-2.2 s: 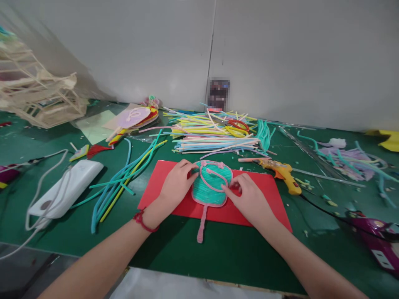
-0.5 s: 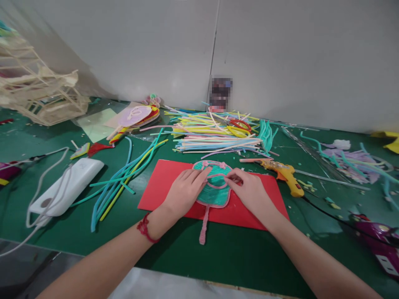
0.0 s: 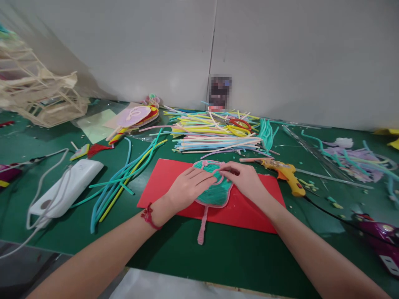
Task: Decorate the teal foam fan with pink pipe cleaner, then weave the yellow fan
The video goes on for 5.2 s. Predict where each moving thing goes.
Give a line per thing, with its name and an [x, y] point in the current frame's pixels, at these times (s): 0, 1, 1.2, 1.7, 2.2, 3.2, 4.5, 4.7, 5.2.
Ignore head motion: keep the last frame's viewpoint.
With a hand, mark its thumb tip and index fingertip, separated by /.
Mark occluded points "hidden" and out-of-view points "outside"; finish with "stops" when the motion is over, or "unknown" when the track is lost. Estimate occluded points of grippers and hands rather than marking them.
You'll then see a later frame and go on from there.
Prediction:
pink pipe cleaner: [218, 180] [216, 183] [216, 182] [214, 183] [215, 181] [212, 181] stops
left hand: [209, 183]/[216, 181] [213, 186]/[212, 188] [211, 190]/[211, 190] [209, 189]/[212, 191] [209, 186]/[210, 188] [211, 183]/[217, 179] [211, 185]/[217, 177] [210, 190]/[217, 178] [204, 180]/[215, 175]
right hand: [221, 172]/[218, 172] [219, 175]/[217, 169] [219, 174]/[217, 173] [218, 174]/[213, 175] [218, 172]/[216, 172] [222, 194]/[217, 192] [216, 208]/[212, 192] [217, 206]/[213, 193] [213, 209]/[212, 193]

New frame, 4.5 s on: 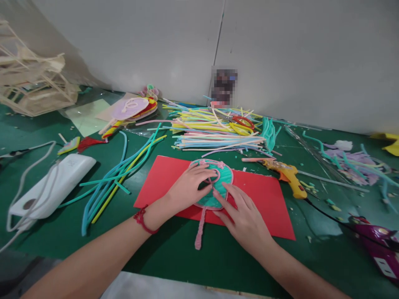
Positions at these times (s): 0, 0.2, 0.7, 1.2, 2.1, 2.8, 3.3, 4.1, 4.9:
left hand: [213, 185]/[219, 177] [212, 190]/[219, 178] [206, 180]/[217, 175] [189, 162]/[195, 157] [199, 171]/[202, 165] [207, 183]/[215, 172] [207, 184]/[217, 176] [208, 183]/[217, 178] [200, 171]/[212, 168]
right hand: [218, 210]/[214, 193] [219, 208]/[215, 193] [214, 210]/[214, 194] [216, 209]/[213, 194] [221, 209]/[216, 194] [222, 207]/[214, 193] [222, 199]/[217, 193] [225, 203]/[212, 197] [219, 206]/[211, 198]

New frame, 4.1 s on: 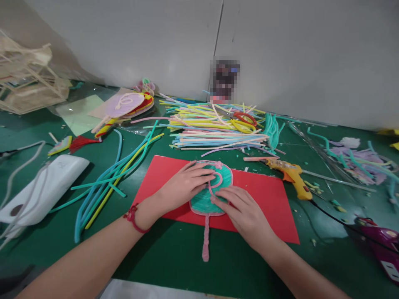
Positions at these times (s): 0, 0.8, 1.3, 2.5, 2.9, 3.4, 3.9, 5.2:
left hand: [208, 185]/[218, 179] [200, 173]/[212, 169] [188, 159]/[194, 154] [211, 193]/[220, 179] [212, 200]/[221, 180] [213, 201]/[220, 181] unknown
right hand: [226, 206]/[212, 200] [220, 209]/[211, 201] [221, 208]/[213, 201] [222, 206]/[212, 200] [223, 207]/[211, 199] [232, 193]/[223, 186] [224, 167]/[221, 168] [310, 132]/[301, 136]

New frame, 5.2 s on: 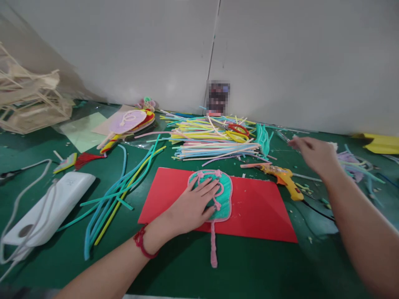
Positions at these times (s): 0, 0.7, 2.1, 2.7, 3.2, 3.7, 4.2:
yellow hot glue gun: [283, 175] [283, 175] [280, 172] [241, 228] [236, 234] [236, 232] [235, 231]
left hand: [219, 208]/[222, 189] [218, 208]/[223, 189] [218, 208]/[223, 189] [217, 208]/[225, 188] [212, 197]/[222, 185] [210, 208]/[216, 204] [212, 209]/[218, 205]
right hand: [295, 140]/[289, 144] [284, 148]/[277, 151] [269, 181]/[279, 183] [240, 218]/[224, 205] [240, 219]/[223, 213] [240, 219]/[228, 217] [241, 219]/[228, 216]

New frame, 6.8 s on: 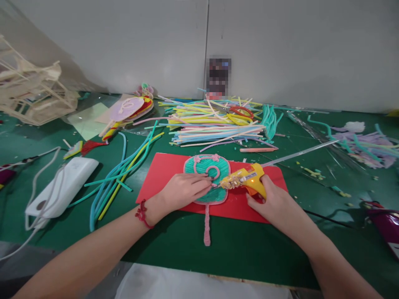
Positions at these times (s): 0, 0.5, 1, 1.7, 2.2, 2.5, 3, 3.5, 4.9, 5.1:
yellow hot glue gun: [249, 178] [249, 177] [249, 178] [248, 178] [249, 177] [250, 177] [269, 166] stops
right hand: [249, 194]/[254, 189] [251, 193]/[255, 190] [251, 192]/[255, 190] [250, 194]/[255, 191] [251, 193]/[255, 189] [252, 193]/[256, 190] [262, 182]/[274, 181] [271, 170]/[283, 168] [227, 200]/[218, 189] [228, 200]/[217, 190]

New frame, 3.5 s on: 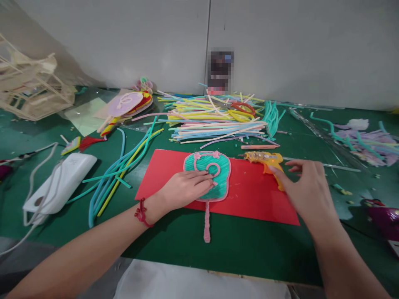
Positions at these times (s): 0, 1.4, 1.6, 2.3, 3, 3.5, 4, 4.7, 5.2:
left hand: [211, 187]/[212, 184] [205, 188]/[213, 184] [204, 186]/[212, 183] [207, 186]/[212, 184] [201, 184]/[212, 183] [195, 184]/[213, 187] [198, 182]/[212, 188] [195, 180]/[210, 177] [195, 179]/[211, 177]
right hand: [272, 167]/[284, 166] [227, 197]/[218, 186] [228, 197]/[218, 187] [228, 197]/[219, 185] [223, 200]/[213, 188] [223, 201]/[213, 189] [227, 197]/[217, 183] [221, 201]/[212, 185] [219, 201]/[212, 186]

